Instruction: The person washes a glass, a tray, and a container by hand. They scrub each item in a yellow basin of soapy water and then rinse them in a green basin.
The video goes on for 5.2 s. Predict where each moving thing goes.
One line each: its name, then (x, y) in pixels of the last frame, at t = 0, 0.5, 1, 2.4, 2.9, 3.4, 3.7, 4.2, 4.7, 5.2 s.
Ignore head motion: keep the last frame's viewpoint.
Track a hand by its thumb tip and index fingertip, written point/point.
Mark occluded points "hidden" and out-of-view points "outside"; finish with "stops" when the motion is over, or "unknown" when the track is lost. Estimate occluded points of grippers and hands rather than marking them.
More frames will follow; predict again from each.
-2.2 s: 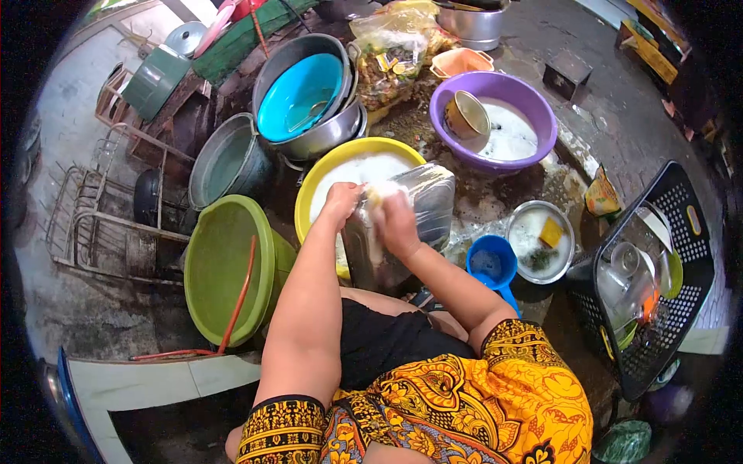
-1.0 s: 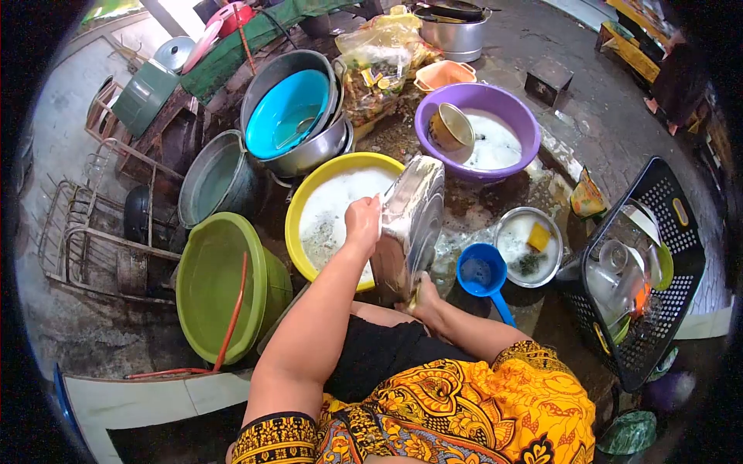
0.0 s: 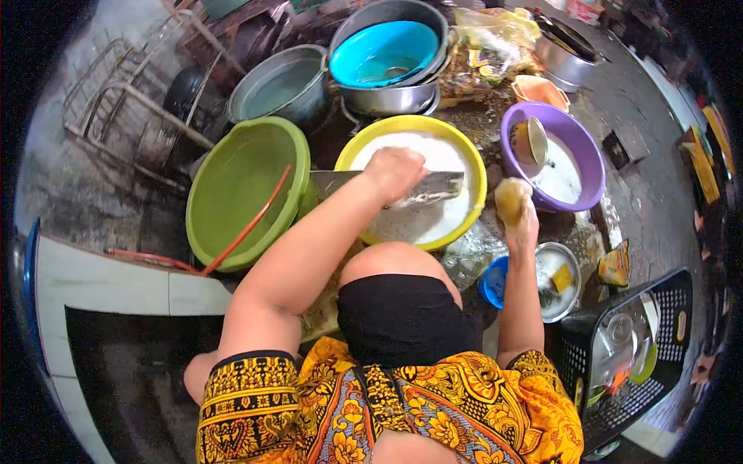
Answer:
rectangular metal tray: (389, 191) (386, 185) (407, 181) stops
translucent rectangular plastic container: (322, 304) (322, 304) (322, 304) (305, 302) (308, 310) (310, 300) stops
left hand: (428, 170)/(413, 166) (418, 221)/(412, 217) (311, 293)/(308, 292) (259, 317)/(255, 314) (257, 320)/(254, 318) (261, 307)/(258, 304) stops
right hand: (527, 198)/(520, 186) (499, 280)/(504, 273) (493, 279)/(496, 270) (349, 261)/(343, 247) (346, 267)/(337, 254) (282, 327)/(274, 306) (318, 347)/(312, 347) (314, 314)/(308, 302) (308, 328)/(297, 327) (345, 296)/(343, 290)

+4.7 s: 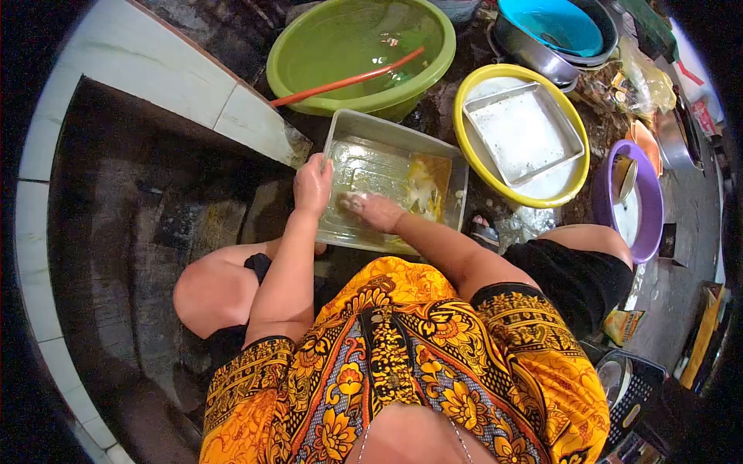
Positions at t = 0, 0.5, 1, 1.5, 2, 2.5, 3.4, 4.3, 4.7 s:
translucent rectangular plastic container: (391, 186) (391, 186) (386, 191) (390, 200) (416, 212) (424, 198) (542, 124) (679, 183) (657, 197)
left hand: (330, 161)/(326, 158) (331, 163)/(325, 158) (324, 165)/(321, 151) (333, 165)/(332, 148) (395, 143)/(399, 129) (370, 172)/(348, 147) (435, 133)/(410, 127) (404, 70)/(398, 56) (411, 83)/(406, 68)
right hand: (363, 212)/(351, 205) (411, 199)/(410, 192) (442, 167)/(445, 150) (398, 148)/(397, 122) (418, 142)/(417, 131) (460, 143)/(460, 138) (614, 119)/(626, 115) (723, 207)/(723, 210) (700, 215)/(700, 217)

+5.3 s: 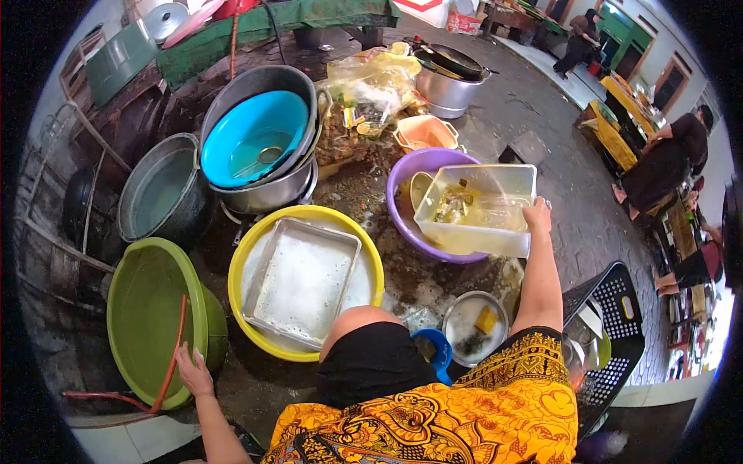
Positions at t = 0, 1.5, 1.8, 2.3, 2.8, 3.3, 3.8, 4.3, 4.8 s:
translucent rectangular plastic container: (476, 210) (475, 196) (479, 197) (489, 199) (488, 179) (484, 141) (489, 117) (456, 102) (447, 97)
right hand: (530, 208)/(537, 201) (508, 232)/(511, 231) (509, 238)/(514, 234) (511, 242)/(514, 238) (509, 210)/(506, 218) (523, 135)/(527, 137) (513, 103)/(525, 98) (460, 123)/(454, 110) (461, 124)/(448, 110)

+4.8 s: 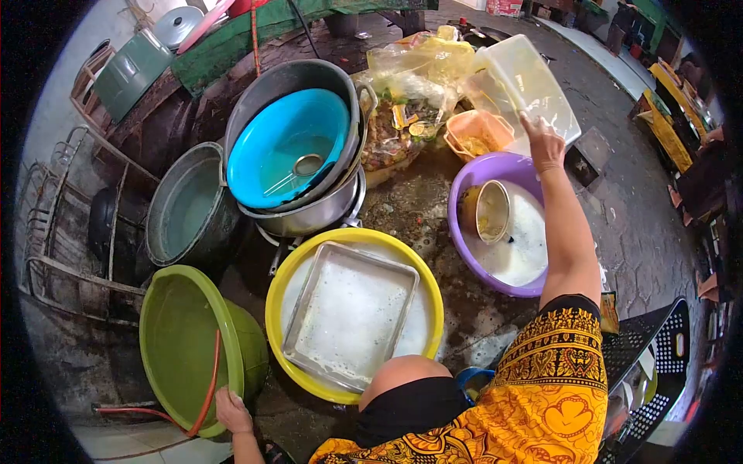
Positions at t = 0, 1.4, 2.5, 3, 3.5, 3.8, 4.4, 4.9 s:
translucent rectangular plastic container: (521, 95) (372, 380) (367, 360) (360, 368) (357, 380) (364, 397) (355, 382) (330, 364)
left hand: (232, 394)/(226, 390) (319, 399)/(324, 388) (295, 352)/(292, 346) (285, 368)/(285, 357) (292, 381)/(294, 369) (382, 259)/(386, 231) (296, 416)/(272, 396) (264, 394)/(254, 385)
right hand: (538, 131)/(523, 113) (492, 379)/(482, 339) (469, 370)/(459, 336) (458, 372)/(448, 343) (454, 375)/(443, 344) (452, 374)/(443, 344) (505, 348)/(497, 337) (491, 398)/(490, 392)

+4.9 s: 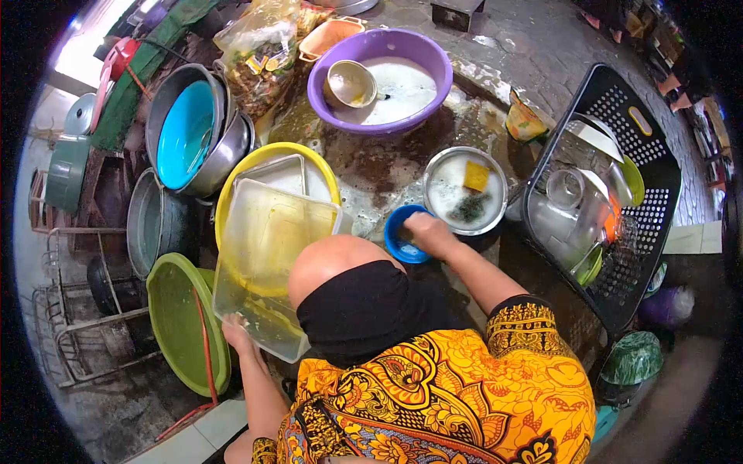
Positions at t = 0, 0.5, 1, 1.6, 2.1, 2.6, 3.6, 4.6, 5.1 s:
yellow sponge: (407, 238) (402, 234) (463, 172) (455, 166) (237, 218) (245, 273) (258, 215) (192, 263) (237, 210)
translucent rectangular plastic container: (276, 267) (277, 260) (277, 257) (276, 249) (263, 251) (251, 255) (249, 260) stops
left hand: (234, 314)/(228, 313) (255, 323)/(235, 316) (251, 321)/(233, 314) (245, 310)/(229, 302) (233, 295)/(221, 286) (229, 295)/(218, 285) stops
right hand: (418, 231)/(413, 225) (410, 238)/(410, 233) (456, 186)/(469, 167) (461, 165)/(463, 155) (270, 189)/(258, 175) (270, 278)/(253, 266) (271, 209)/(275, 193) (210, 258)/(196, 253) (250, 204)/(255, 179)

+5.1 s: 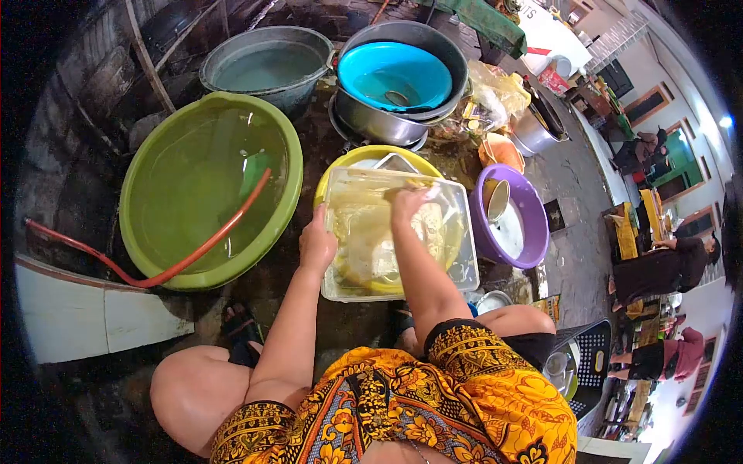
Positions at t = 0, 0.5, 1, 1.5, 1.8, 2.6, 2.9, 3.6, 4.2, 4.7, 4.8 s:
yellow sponge: (412, 189) (393, 196) (375, 189) (332, 213) (345, 191) (340, 237) (332, 280) (350, 249) (382, 233) (389, 214) (414, 218)
right hand: (406, 192)/(428, 185) (393, 197)/(410, 193) (368, 190)/(384, 186) (333, 220)/(336, 197) (337, 194)/(345, 180) (330, 249)/(339, 219) (326, 268)/(323, 259) (347, 256)/(349, 243) (388, 246)/(377, 224) (386, 220)/(388, 209) (407, 222)/(410, 212)

